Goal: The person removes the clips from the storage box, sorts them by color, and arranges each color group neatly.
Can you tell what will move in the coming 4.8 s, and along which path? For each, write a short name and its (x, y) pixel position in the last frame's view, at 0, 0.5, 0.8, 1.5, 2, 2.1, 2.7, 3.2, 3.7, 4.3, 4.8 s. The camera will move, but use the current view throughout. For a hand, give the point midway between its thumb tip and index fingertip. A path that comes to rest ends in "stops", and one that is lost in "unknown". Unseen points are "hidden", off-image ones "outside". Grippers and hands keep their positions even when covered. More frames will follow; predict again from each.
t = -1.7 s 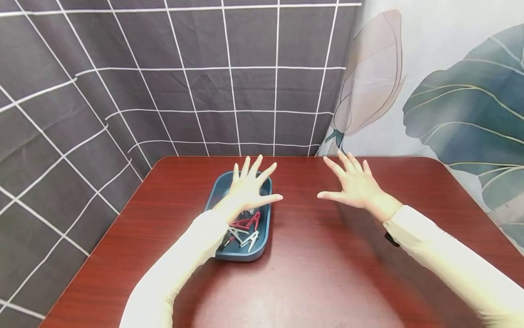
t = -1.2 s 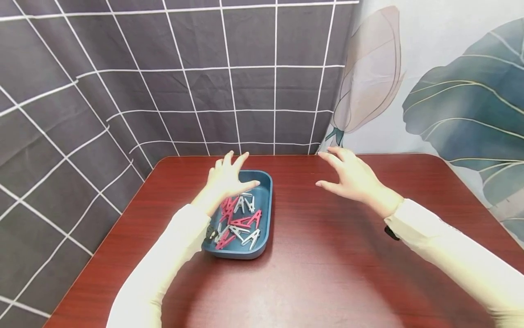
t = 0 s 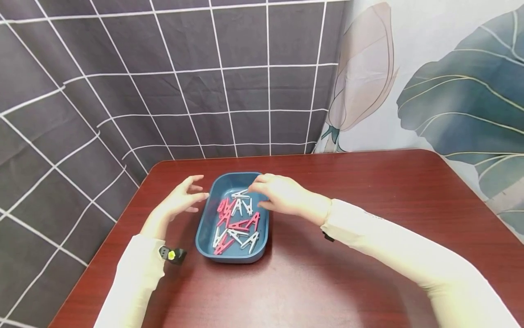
red clothes clip: (254, 221) (254, 221) (254, 221) (252, 226) (251, 228) (251, 228) (245, 220) (248, 202) (264, 192) (288, 201) (295, 219)
left hand: (208, 186) (210, 195) (212, 198) (213, 202) stops
right hand: (256, 199) (245, 212) (250, 219) (260, 226) (259, 226) (259, 227) (253, 222) (248, 205) (265, 193) (290, 196) (299, 214)

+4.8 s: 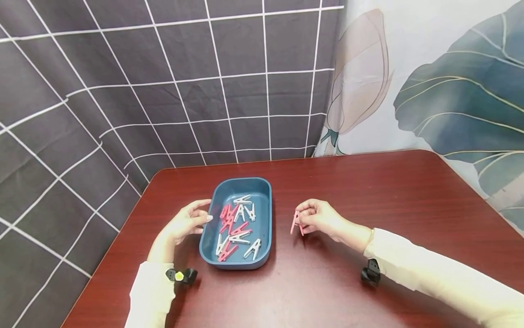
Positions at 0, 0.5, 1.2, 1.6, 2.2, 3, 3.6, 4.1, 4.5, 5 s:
red clothes clip: (297, 222) (300, 233) (298, 238) (299, 238) (300, 243) stops
right hand: (301, 217) (304, 229) (303, 236) (303, 234) (288, 216) (252, 247) (257, 251) stops

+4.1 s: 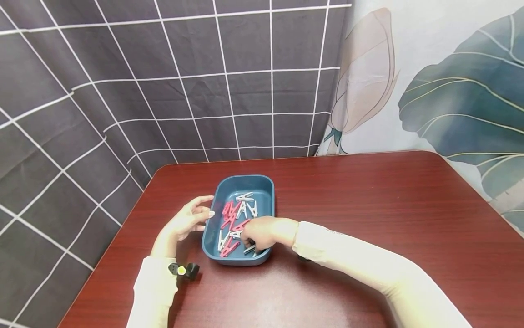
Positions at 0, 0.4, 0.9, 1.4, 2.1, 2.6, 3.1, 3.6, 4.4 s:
white clothes clip: (252, 249) (251, 249) (249, 249) (241, 239) (250, 218) (266, 205) (284, 191) (292, 187) (297, 199)
right hand: (258, 252) (257, 253) (256, 250) (244, 242) (252, 220) (267, 202) (285, 186) (297, 183) (301, 198)

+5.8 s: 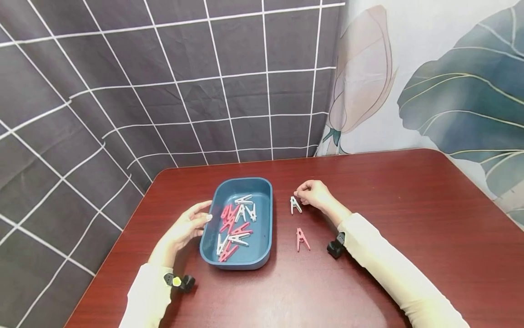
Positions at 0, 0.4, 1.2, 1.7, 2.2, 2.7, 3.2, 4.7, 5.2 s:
white clothes clip: (251, 212) (251, 212) (251, 212) (251, 212) (251, 212) (249, 214) (244, 211) (247, 201) (256, 194)
right hand: (299, 195) (294, 191) (273, 188) (255, 201) (251, 210) (252, 211) (252, 206) (254, 200) (262, 194)

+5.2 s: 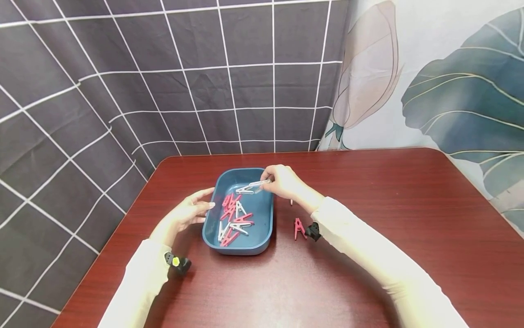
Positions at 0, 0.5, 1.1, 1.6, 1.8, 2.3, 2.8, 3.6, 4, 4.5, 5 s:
white clothes clip: (259, 184) (278, 176) (308, 175) (316, 185) (316, 189) (314, 193) stops
right hand: (264, 184) (283, 176) (314, 176) (320, 185) (319, 187) (317, 191) (315, 192) (315, 191) (310, 180) (293, 179) (265, 192)

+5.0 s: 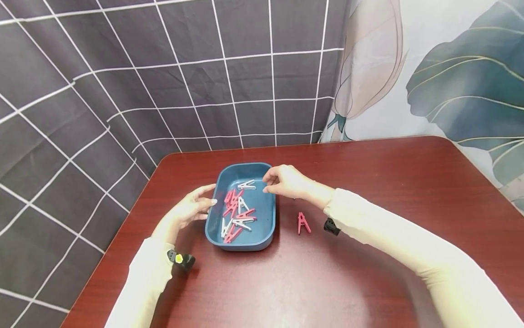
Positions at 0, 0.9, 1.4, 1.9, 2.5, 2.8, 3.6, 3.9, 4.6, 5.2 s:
white clothes clip: (242, 223) (242, 223) (236, 222) (237, 222) (236, 221) (236, 221) (246, 201) (257, 197) (286, 187) (307, 182)
right hand: (266, 188) (239, 217) (236, 224) (243, 226) (244, 223) (243, 223) (252, 201) (261, 197) (290, 186) (312, 182)

